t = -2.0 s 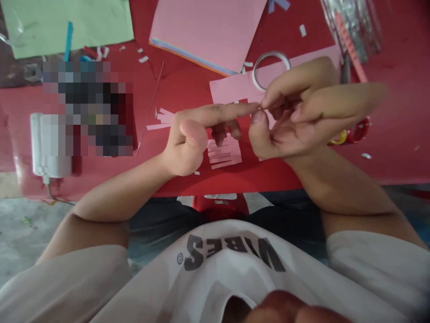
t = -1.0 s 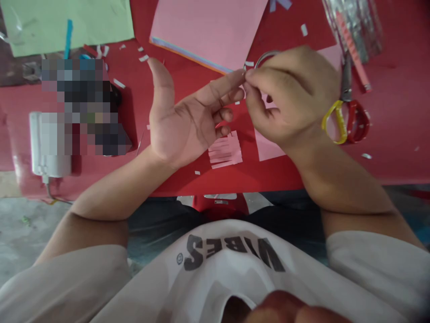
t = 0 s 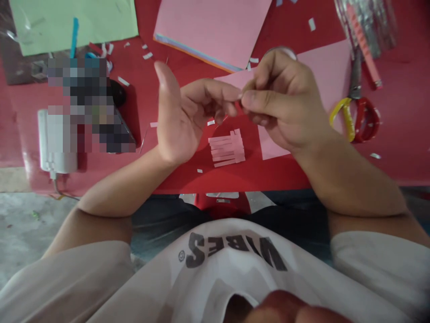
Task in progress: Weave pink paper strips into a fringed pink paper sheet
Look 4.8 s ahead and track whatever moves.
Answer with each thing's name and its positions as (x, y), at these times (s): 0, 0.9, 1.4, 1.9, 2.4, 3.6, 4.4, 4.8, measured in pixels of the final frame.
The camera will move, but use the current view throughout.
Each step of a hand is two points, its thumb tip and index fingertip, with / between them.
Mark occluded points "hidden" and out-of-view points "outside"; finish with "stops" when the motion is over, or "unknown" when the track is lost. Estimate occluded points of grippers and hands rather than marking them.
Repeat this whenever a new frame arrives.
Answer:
fringed pink paper sheet: (227, 148) (227, 148) (227, 148) (227, 148) (227, 148) (228, 147) (231, 123) (229, 123)
left hand: (151, 37)/(243, 99) (160, 19)/(236, 97) (143, 17)/(239, 104) (154, 16)/(241, 107) (212, 56)/(239, 102) (222, 138)/(235, 114) (236, 103)/(215, 89) (241, 99)/(222, 89)
right hand: (242, 101)/(258, 92) (240, 112)/(245, 103) (249, 102)/(240, 100) (239, 114)/(240, 108) (241, 109)/(243, 101) (240, 140)/(243, 134) (225, 111)/(242, 114) (226, 111)/(239, 115)

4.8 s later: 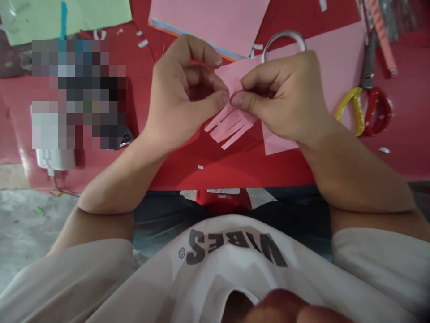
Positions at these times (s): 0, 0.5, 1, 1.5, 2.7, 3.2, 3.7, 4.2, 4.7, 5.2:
fringed pink paper sheet: (231, 115) (233, 110) (236, 100) (238, 99) (242, 95) (241, 93) (241, 97) (236, 102) (231, 103) (233, 109)
left hand: (245, 87)/(223, 76) (247, 88)/(227, 93) (246, 97)/(241, 86) (239, 100)/(240, 90) (240, 105)/(245, 93) (242, 144)/(251, 98) (244, 129)/(255, 76) unknown
right hand: (228, 102)/(242, 107) (235, 94)/(249, 104) (239, 91)/(241, 99) (240, 89)/(247, 100) (247, 99)/(242, 94) (250, 99)/(248, 93) (252, 100)/(253, 97) (248, 85)/(248, 89) (243, 82)/(241, 85) (242, 86)/(237, 83)

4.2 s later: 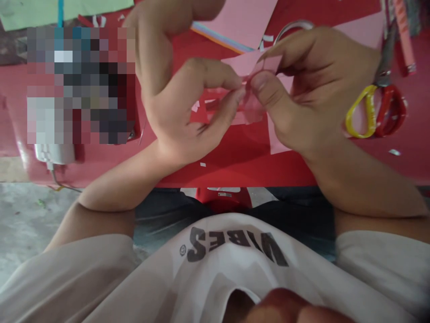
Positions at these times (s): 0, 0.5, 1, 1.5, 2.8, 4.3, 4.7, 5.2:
fringed pink paper sheet: (247, 95) (241, 97) (242, 103) (235, 115) (238, 112) (238, 91) stops
right hand: (260, 77)/(259, 82) (253, 74)/(250, 77) (253, 78)/(248, 75) (252, 96)/(250, 91) (246, 90)/(247, 77) (257, 63)/(254, 67) (259, 62)/(256, 63) (258, 64)/(253, 62)

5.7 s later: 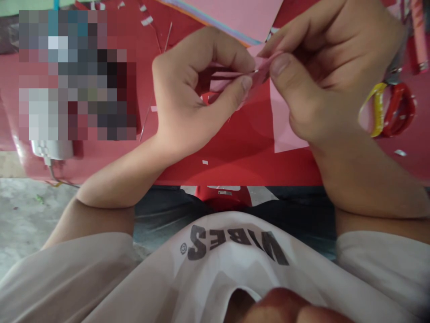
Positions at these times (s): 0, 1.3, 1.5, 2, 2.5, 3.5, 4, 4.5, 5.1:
fringed pink paper sheet: (247, 79) (256, 85) (257, 85) (255, 78) (248, 66) (255, 72) (263, 53) (261, 57) outside
right hand: (275, 54)/(269, 47) (264, 68)/(269, 81) (265, 67)/(268, 79) (270, 63)/(256, 66) (247, 92)/(256, 85) (262, 57)/(283, 80) (276, 58)/(278, 77) (265, 59)/(266, 85) (262, 70)/(262, 66)

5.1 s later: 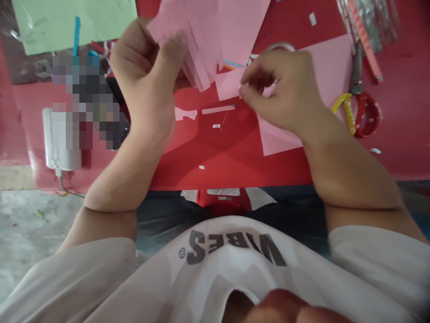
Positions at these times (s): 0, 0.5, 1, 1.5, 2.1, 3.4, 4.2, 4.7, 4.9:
fringed pink paper sheet: (191, 38) (196, 40) (238, 141) stops
white tape roll: (279, 63) (279, 63) (275, 60) (252, 75) (259, 66) (278, 49) stops
left hand: (180, 27)/(179, 59) (197, 42)/(190, 53) (231, 123)/(241, 104) (238, 122)/(258, 82) (236, 108)/(246, 85) (218, 109)/(228, 77) (213, 119)/(228, 89) (220, 121)/(226, 91) (219, 122)/(227, 90)
right hand: (243, 89)/(243, 86) (252, 93)/(243, 90) (267, 80)/(278, 78) (236, 101)/(244, 100) (241, 92)/(237, 95) (264, 67)/(267, 65) (244, 105)/(237, 106) (239, 115)/(230, 118) (241, 117)/(225, 121)

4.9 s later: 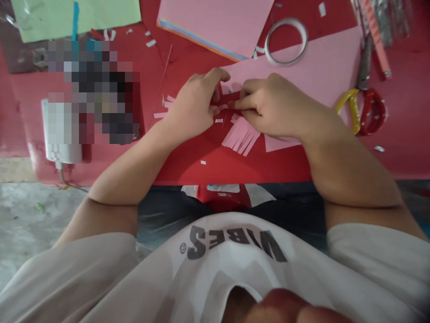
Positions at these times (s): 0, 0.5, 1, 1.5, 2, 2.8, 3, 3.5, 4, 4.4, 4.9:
pink paper strip: (225, 107) (225, 99) (230, 113) (230, 113) (234, 121) (233, 122) (231, 120) (231, 121) (226, 113) (223, 107) (226, 119)
left hand: (221, 117)/(230, 84) (221, 111)/(235, 70) (226, 121)/(255, 68) (234, 114)/(253, 54) (241, 128)/(264, 55) (239, 128)/(269, 83) (238, 127)/(267, 79) (240, 127)/(264, 82) (234, 121)/(259, 81) (227, 113)/(261, 76) (227, 125)/(258, 86)
right hand: (244, 111)/(227, 116) (248, 92)/(233, 88) (234, 109)/(240, 106) (249, 70)/(250, 72) (264, 68)/(260, 79) (256, 97)/(274, 91) (254, 95)/(285, 92) (256, 93)/(291, 94) (260, 77)/(247, 66) (259, 74)/(259, 70) (253, 89)/(261, 91)

